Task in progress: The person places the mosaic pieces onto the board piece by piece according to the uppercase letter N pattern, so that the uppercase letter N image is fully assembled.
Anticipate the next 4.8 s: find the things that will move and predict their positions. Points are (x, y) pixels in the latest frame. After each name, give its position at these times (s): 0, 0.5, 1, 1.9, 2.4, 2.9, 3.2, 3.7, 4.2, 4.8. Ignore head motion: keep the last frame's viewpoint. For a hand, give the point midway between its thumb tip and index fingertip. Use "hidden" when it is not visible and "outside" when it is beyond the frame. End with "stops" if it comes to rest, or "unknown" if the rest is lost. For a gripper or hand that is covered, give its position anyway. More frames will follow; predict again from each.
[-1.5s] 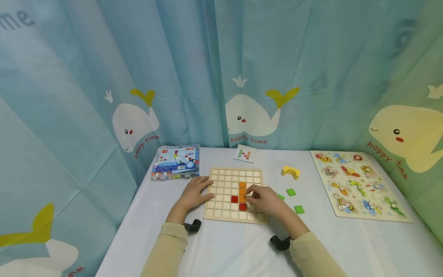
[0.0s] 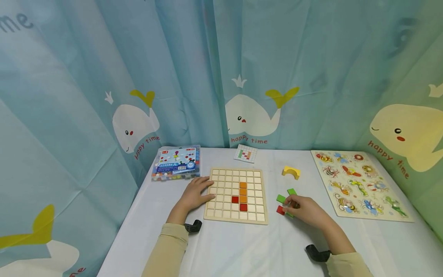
red square tile: (281, 210) (280, 209) (281, 209) (282, 207) (270, 198) (254, 192) (244, 191) (234, 189) (229, 191) (227, 191)
right hand: (292, 208) (291, 210) (292, 211) (292, 208) (281, 200) (265, 194) (255, 192) (244, 191) (240, 192) (237, 192)

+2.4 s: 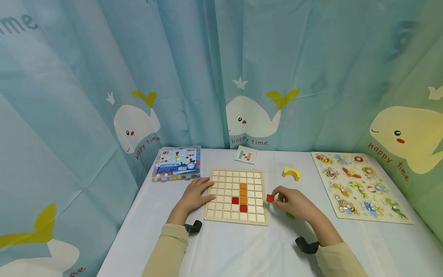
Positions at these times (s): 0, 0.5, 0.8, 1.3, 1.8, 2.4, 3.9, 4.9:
red square tile: (271, 199) (254, 193) (244, 191) (234, 190) (230, 192) stops
right hand: (281, 201) (265, 195) (255, 193) (245, 192) (240, 193) (238, 193) (238, 193) (265, 192)

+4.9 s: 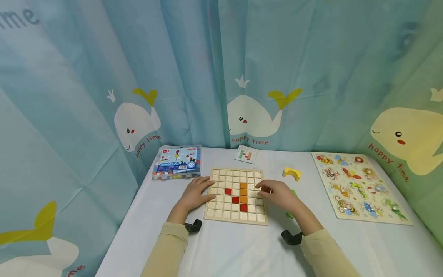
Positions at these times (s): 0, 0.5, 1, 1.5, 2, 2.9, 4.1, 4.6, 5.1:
green square tile: (300, 211) (300, 211) (300, 211) (300, 211) (300, 210) (300, 208) (265, 194) (249, 187) (234, 184)
right hand: (266, 191) (294, 195) (307, 206) (307, 209) (307, 211) (308, 209) (275, 196) (257, 190) (242, 185)

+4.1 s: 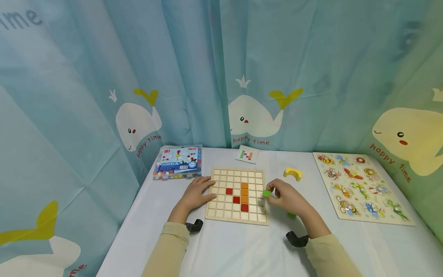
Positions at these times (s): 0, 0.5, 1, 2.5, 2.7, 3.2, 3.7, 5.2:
green square tile: (267, 194) (250, 188) (235, 184) (222, 184) stops
right hand: (276, 196) (258, 190) (243, 185) (230, 185) (231, 185) (233, 183) (258, 178) (301, 192)

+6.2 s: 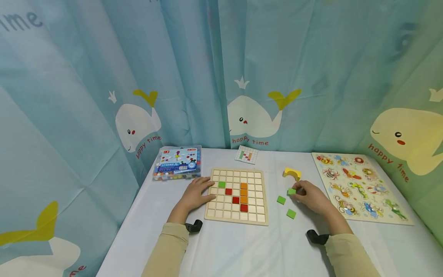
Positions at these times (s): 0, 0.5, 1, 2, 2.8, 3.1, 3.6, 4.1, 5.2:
green square tile: (291, 192) (287, 188) (272, 187) (234, 187) (223, 191) stops
right hand: (301, 192) (295, 191) (281, 190) (243, 189) (231, 192) (230, 192) (229, 192) (229, 192) (251, 183)

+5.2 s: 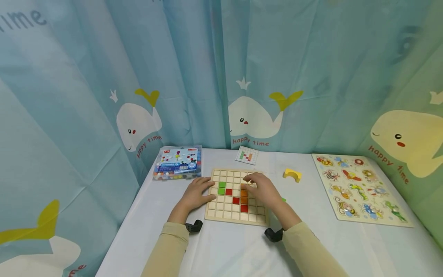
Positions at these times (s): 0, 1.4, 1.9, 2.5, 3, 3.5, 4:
green square tile: (291, 214) (291, 214) (291, 214) (292, 214) (292, 214) (291, 211) (277, 203)
right hand: (251, 183) (300, 206) (299, 211) (300, 215) (301, 214) (300, 212) (287, 205)

